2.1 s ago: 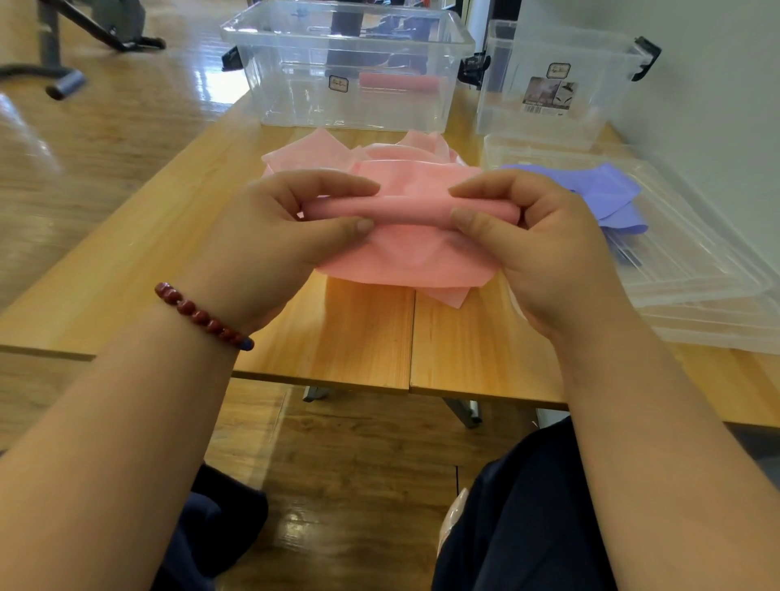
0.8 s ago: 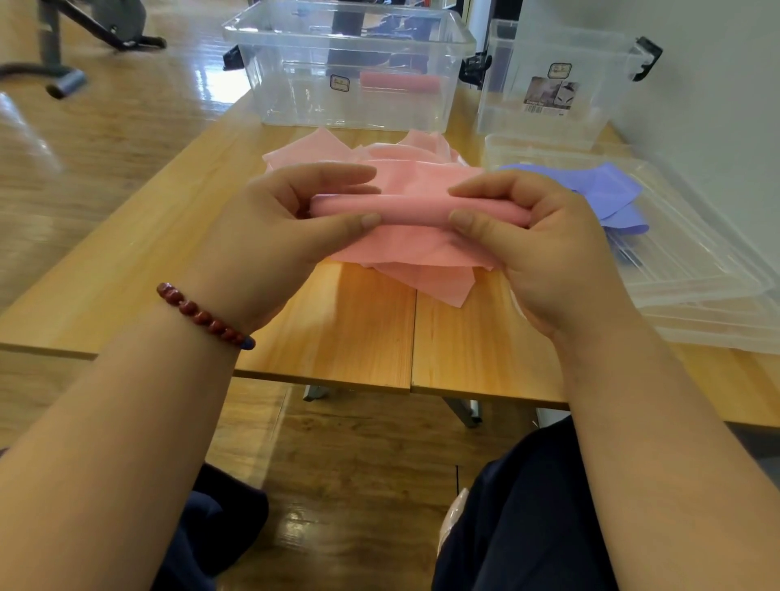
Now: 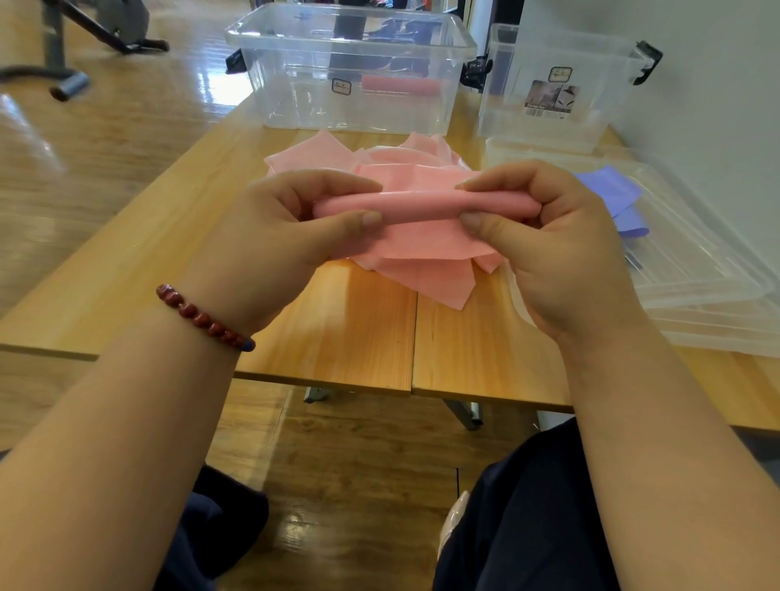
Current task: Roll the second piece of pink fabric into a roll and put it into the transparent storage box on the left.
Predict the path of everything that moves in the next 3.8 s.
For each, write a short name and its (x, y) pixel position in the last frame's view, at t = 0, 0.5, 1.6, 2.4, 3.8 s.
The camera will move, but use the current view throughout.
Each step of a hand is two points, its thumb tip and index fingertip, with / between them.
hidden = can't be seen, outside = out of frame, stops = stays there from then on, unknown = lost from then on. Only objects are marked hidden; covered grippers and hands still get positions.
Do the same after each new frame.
left hand: (379, 219)/(384, 187) (377, 203)/(382, 176) (368, 226)/(375, 197) (376, 231)/(370, 181) (369, 205)/(377, 193)
right hand: (458, 213)/(469, 179) (463, 191)/(468, 174) (458, 215)/(464, 187) (455, 214)/(455, 189) (455, 210)/(460, 192)

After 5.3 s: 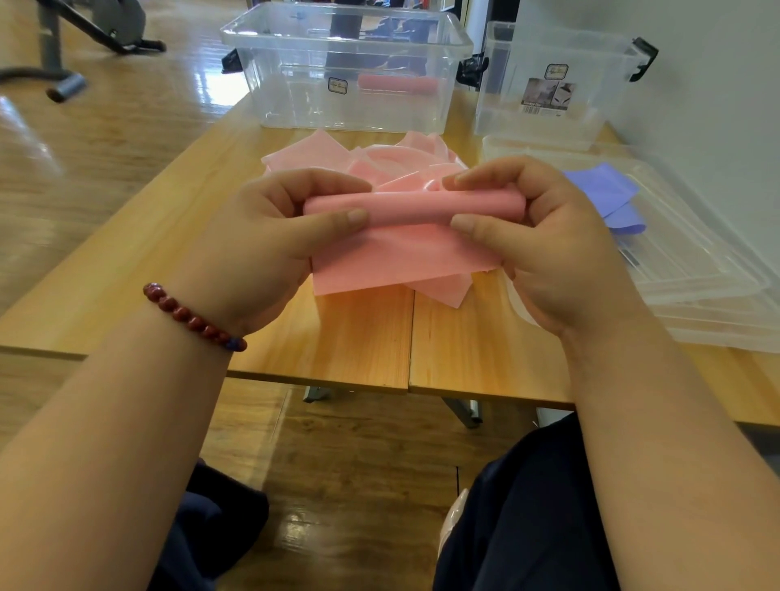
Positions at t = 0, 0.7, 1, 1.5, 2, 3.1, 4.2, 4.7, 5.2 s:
left hand: (363, 217)/(374, 194) (369, 221)/(374, 190) (363, 205)/(373, 174) (368, 227)/(367, 174) (353, 214)/(363, 187) (362, 224)/(368, 197) (368, 223)/(368, 199) (364, 221)/(366, 189) (369, 215)/(365, 194)

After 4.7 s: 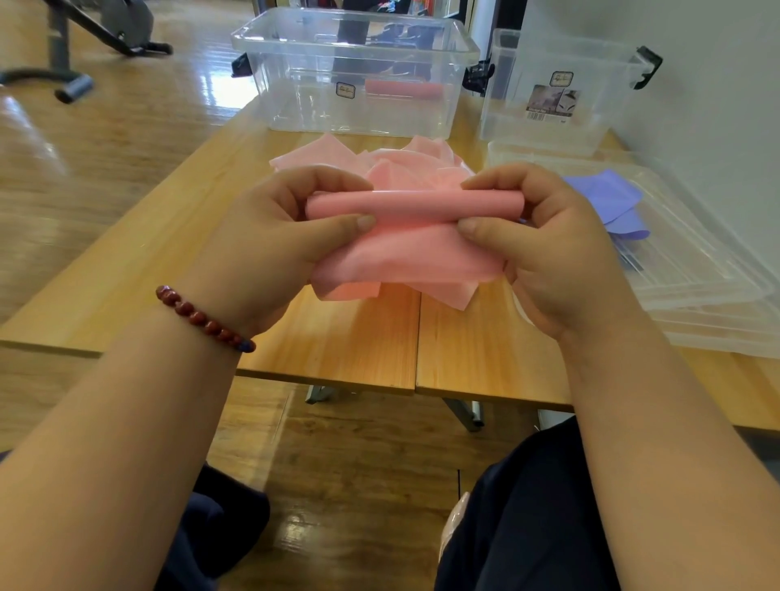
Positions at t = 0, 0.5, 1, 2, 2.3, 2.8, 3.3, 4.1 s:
pink fabric strip: (414, 216) (414, 226) (414, 217) (418, 214) (415, 215) (415, 218) (418, 216) (429, 136)
left hand: (373, 224)/(376, 193) (379, 218)/(375, 198) (365, 222)/(377, 199) (379, 207)/(373, 188) (359, 217)/(372, 196) (375, 218)/(372, 190) (366, 214)/(374, 197) (364, 112)/(372, 91)
right hand: (458, 222)/(460, 188) (458, 219)/(458, 190) (454, 233)/(465, 167) (462, 207)/(473, 182) (462, 199)/(474, 168) (460, 218)/(468, 182) (462, 211)/(470, 179) (487, 119)/(506, 81)

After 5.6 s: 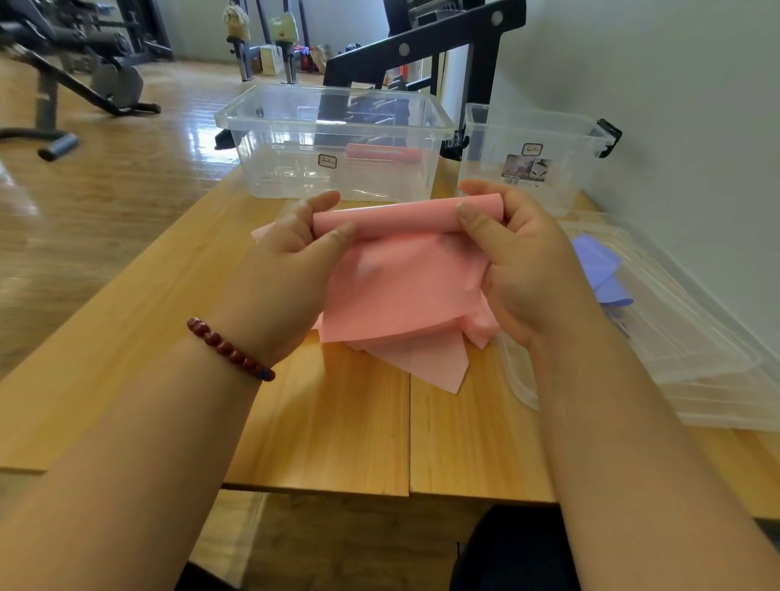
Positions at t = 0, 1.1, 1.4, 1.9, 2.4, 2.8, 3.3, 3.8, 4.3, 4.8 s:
pink fabric strip: (408, 238) (400, 250) stops
left hand: (361, 220)/(352, 187) (362, 237)/(369, 220) (354, 242)/(364, 225) (360, 247)/(368, 229) (365, 248)/(366, 229) (378, 255)/(364, 232) (367, 263)/(360, 228) (346, 253)/(353, 221) (365, 248)/(367, 235) (367, 246)/(355, 225)
right hand: (459, 202)/(459, 183) (439, 236)/(449, 212) (441, 253)/(451, 216) (434, 252)/(438, 219) (433, 265)/(434, 226) (438, 258)/(443, 225) (437, 245)/(446, 225) (436, 243)/(443, 218) (434, 253)/(444, 225) (435, 247)/(447, 227)

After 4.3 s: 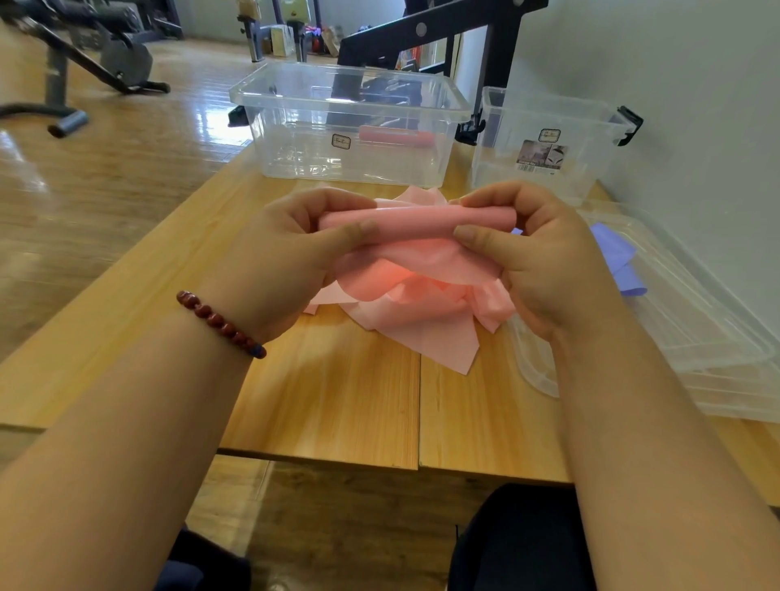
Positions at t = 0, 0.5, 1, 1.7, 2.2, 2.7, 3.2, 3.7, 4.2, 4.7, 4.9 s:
left hand: (384, 224)/(385, 211) (386, 221)/(374, 201) (377, 234)/(379, 203) (389, 242)/(385, 210) (373, 234)/(376, 200) (369, 223)/(374, 203) (373, 227)/(381, 207) (380, 232)/(372, 210) (371, 230)/(370, 203) (382, 224)/(376, 206) (375, 230)/(371, 203)
right hand: (452, 232)/(463, 203) (453, 227)/(466, 206) (447, 224)/(457, 205) (457, 226)/(473, 199) (467, 223)/(483, 196) (460, 223)/(464, 198) (461, 228)/(477, 201) (456, 223)/(453, 211) (449, 229)/(462, 200) (450, 230)/(463, 208) (450, 224)/(458, 192)

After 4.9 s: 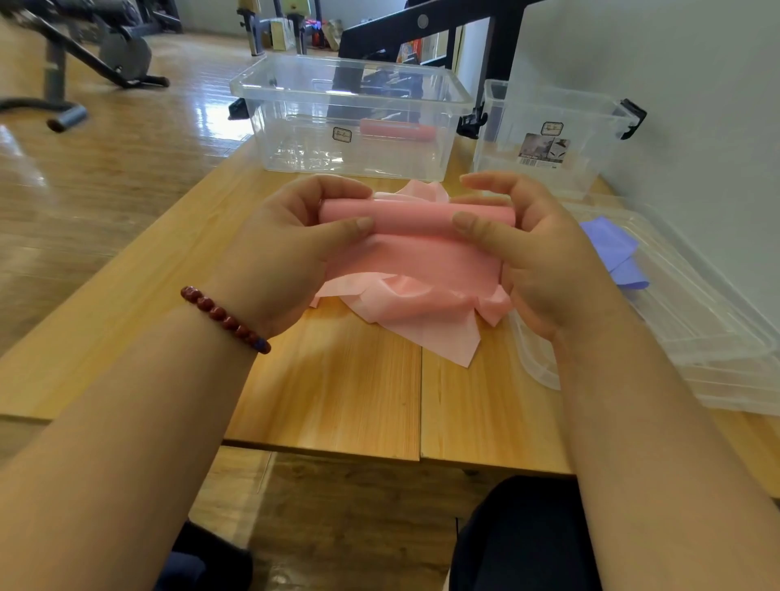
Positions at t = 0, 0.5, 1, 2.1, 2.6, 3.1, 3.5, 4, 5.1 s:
pink fabric strip: (417, 230) (416, 227) (416, 226) (407, 239) (410, 259) (395, 174) (378, 116) (385, 74) (388, 84)
left hand: (377, 221)/(373, 195) (378, 226)/(377, 202) (376, 222)/(375, 201) (371, 254)/(375, 220) (385, 272)/(388, 239) (369, 182)/(369, 162) (347, 104)/(343, 103) (331, 82)/(330, 86) (353, 60)/(349, 70)
right hand: (452, 216)/(461, 184) (449, 232)/(461, 199) (449, 234)/(462, 206) (423, 268)/(423, 210) (454, 273)/(436, 245) (439, 192)/(419, 171) (429, 117)/(419, 103) (436, 81)/(421, 63) (423, 74)/(415, 76)

